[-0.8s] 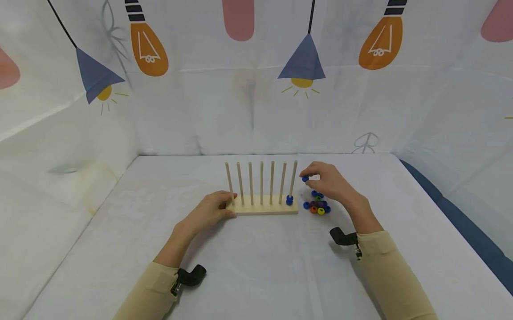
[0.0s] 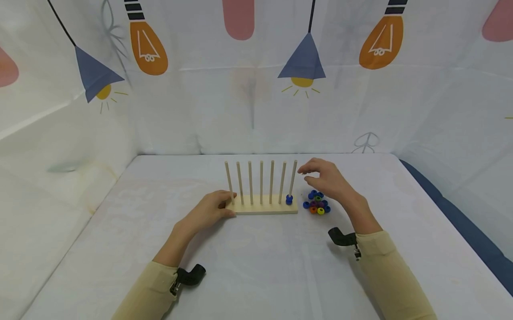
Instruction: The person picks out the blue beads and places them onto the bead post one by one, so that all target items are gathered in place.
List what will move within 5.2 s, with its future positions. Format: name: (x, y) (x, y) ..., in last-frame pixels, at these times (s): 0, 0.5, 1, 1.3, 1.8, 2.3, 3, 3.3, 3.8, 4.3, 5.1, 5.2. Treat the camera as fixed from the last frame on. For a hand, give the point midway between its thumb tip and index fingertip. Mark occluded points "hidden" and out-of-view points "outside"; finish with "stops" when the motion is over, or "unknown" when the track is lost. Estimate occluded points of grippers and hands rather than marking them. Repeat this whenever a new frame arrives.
blue bead: (310, 196) (310, 196) (310, 196) (304, 191) (304, 192) (304, 190) (306, 185) (306, 182) (306, 179) (306, 174) (307, 166) (306, 166)
right hand: (304, 177) (306, 186) (306, 191) (306, 192) (306, 194) (306, 193) (308, 186) (308, 184) (308, 181) (307, 175) (307, 168) (307, 167)

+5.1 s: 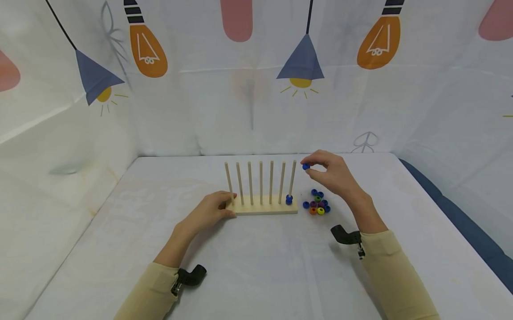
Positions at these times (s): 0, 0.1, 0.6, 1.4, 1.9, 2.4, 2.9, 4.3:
blue bead: (306, 166) (305, 165) (306, 162) (300, 158) (296, 159) (294, 162) (294, 165) (292, 178)
right hand: (307, 167) (306, 167) (306, 163) (300, 160) (294, 160) (293, 163) (293, 165) (292, 180)

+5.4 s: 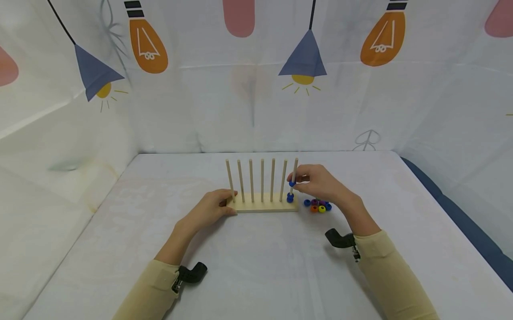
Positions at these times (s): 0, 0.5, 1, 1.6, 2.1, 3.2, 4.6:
blue bead: (292, 183) (291, 188) (290, 193) stops
right hand: (292, 186) (292, 190) (291, 192) (290, 195) (292, 195) (302, 199) (306, 201)

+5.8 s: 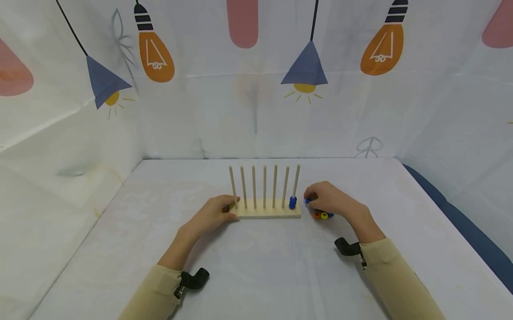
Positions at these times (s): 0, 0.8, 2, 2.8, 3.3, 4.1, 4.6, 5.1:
blue bead: (308, 201) (308, 197) (307, 188) (307, 184) (307, 183) (308, 181) (307, 178) (308, 173)
right hand: (310, 203) (310, 199) (308, 191) (307, 187) (308, 186) (308, 183) (307, 179) (308, 175)

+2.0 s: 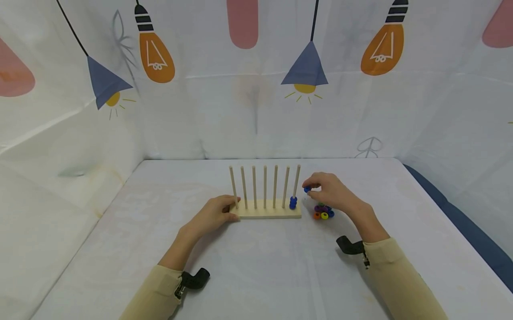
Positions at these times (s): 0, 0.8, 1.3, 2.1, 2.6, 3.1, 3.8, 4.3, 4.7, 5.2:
blue bead: (307, 188) (307, 184) (308, 183) (308, 181) (307, 178) (308, 173) (307, 169) (304, 166) stops
right hand: (308, 191) (308, 187) (308, 186) (309, 183) (307, 179) (308, 175) (306, 171) (303, 168) stops

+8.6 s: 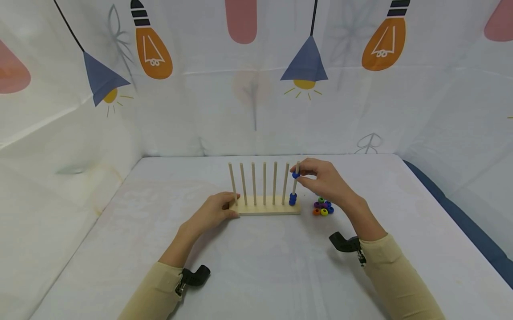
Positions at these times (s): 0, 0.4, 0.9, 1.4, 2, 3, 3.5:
blue bead: (296, 175) (295, 177) (295, 180) (295, 182) (294, 185) (294, 190) (293, 192)
right hand: (296, 177) (296, 179) (295, 181) (295, 184) (295, 187) (293, 192) (294, 194)

